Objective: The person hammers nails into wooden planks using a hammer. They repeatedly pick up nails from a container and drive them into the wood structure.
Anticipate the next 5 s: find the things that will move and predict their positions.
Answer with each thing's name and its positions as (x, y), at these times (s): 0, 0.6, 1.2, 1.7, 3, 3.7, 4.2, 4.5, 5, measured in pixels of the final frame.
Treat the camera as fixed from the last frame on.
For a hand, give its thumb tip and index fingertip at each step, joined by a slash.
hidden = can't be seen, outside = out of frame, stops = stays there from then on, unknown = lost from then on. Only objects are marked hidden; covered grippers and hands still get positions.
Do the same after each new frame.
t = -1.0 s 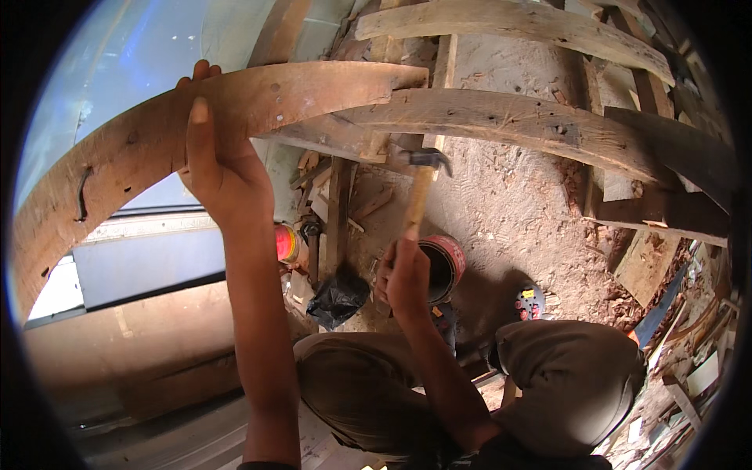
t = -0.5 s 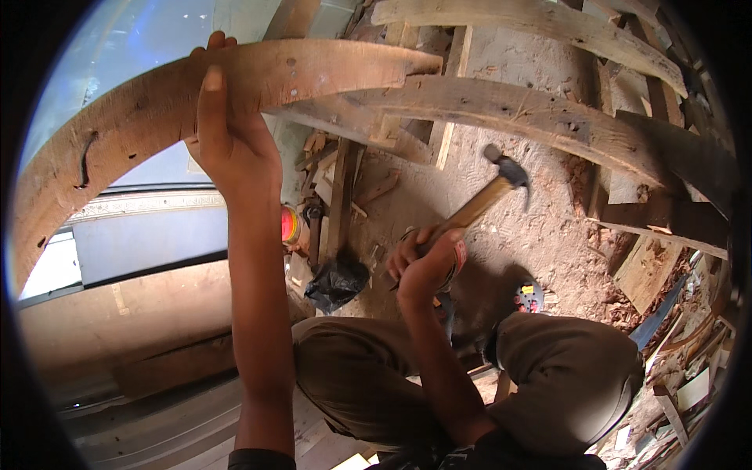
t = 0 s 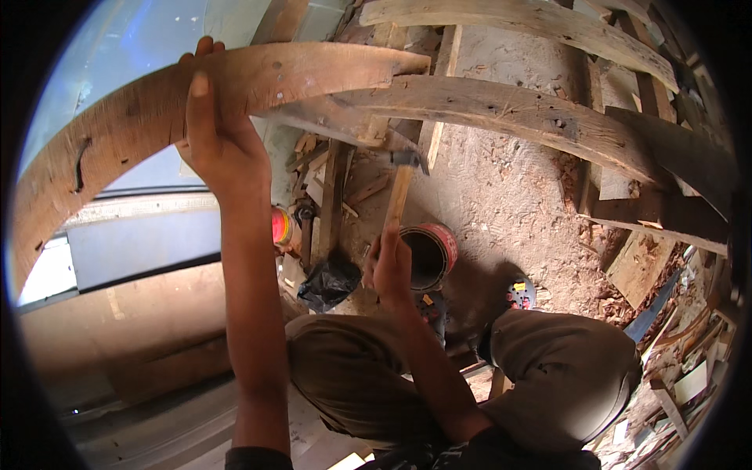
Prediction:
claw hammer with wooden handle: (396, 209) (481, 234) (353, 219) (396, 196) (530, 247) (394, 193) (398, 199) (526, 229) (518, 233)
right hand: (401, 233)/(379, 251) (449, 241)/(412, 248) (380, 235)/(361, 256) (415, 226)/(382, 238) (509, 255)/(454, 245) (400, 225)/(379, 242) (414, 230)/(385, 243) (509, 250)/(456, 233) (482, 247)/(431, 236)

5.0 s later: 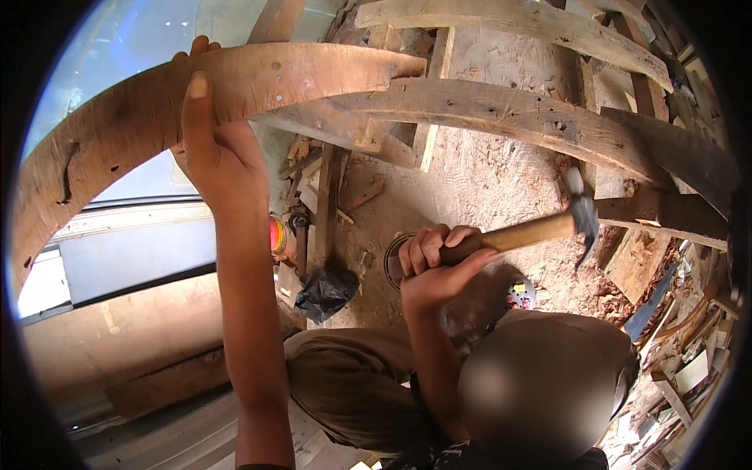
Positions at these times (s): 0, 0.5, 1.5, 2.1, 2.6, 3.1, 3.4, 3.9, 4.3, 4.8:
claw hammer with wooden handle: (519, 236) (534, 242) (536, 248) (406, 210) (415, 209) (414, 205) (520, 222) (521, 223) (454, 222) (425, 226)
left hand: (196, 81)/(185, 55) (192, 81)/(192, 53) (189, 81)/(191, 52) (199, 77)/(200, 48) (200, 78)/(185, 50) (206, 80)/(181, 50) (199, 90)/(191, 58) (210, 86)/(183, 59) (202, 84)/(197, 58) (217, 72)/(209, 47)
right hand: (484, 251)/(432, 242) (498, 245)/(450, 239) (506, 253)/(457, 240) (435, 239)/(401, 242) (425, 239)/(398, 246) (413, 231)/(385, 244) (515, 240)/(465, 232) (501, 235)/(457, 235) (445, 236)/(406, 246) (425, 232)/(402, 249)

